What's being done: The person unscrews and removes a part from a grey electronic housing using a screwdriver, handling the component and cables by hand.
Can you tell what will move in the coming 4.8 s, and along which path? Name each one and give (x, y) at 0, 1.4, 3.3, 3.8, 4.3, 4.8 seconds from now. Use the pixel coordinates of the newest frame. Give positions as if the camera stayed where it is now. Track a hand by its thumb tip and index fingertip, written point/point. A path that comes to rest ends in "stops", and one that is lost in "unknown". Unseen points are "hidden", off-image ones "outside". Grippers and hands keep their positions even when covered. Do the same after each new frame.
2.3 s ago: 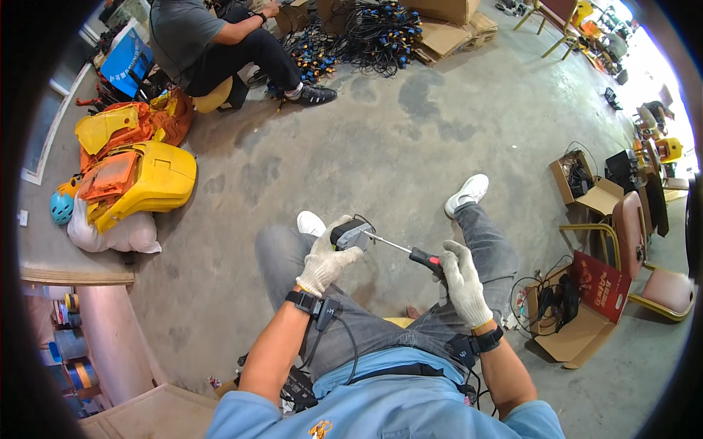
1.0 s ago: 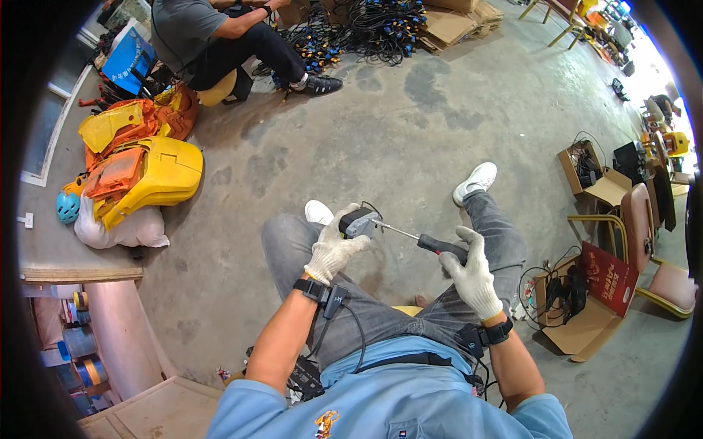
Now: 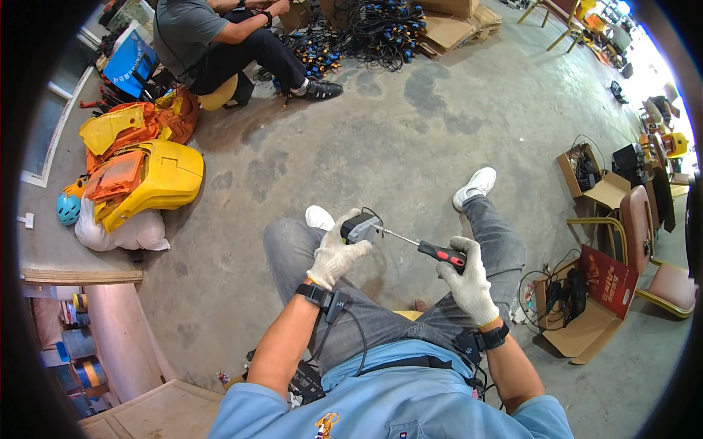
screwdriver with black and red handle: (424, 247) (423, 247) (422, 255) (423, 255) (423, 260) (425, 261)
right hand: (442, 261)/(455, 241) (445, 258)/(451, 243) (437, 270)/(436, 255) (434, 269)/(434, 262) (433, 269)/(427, 261) (436, 270)/(426, 262)

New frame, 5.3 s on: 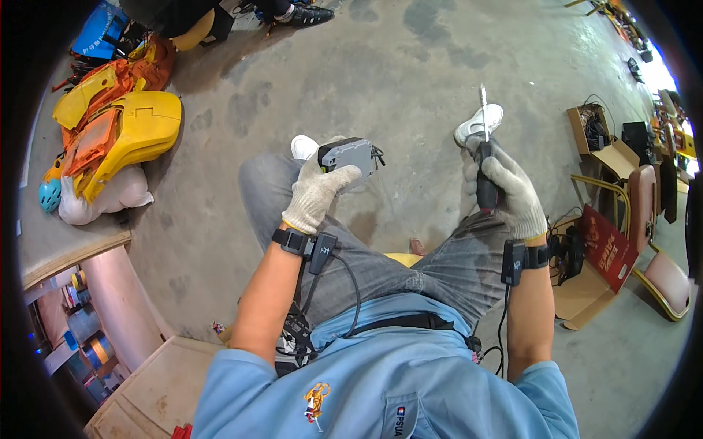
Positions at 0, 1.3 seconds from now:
grey and black electronic housing with cables: (348, 158) (310, 164)
screwdriver with black and red handle: (485, 150) (404, 263)
left hand: (355, 172)/(349, 145) (285, 151)/(305, 150)
right hand: (487, 160)/(470, 147) (407, 253)/(408, 260)

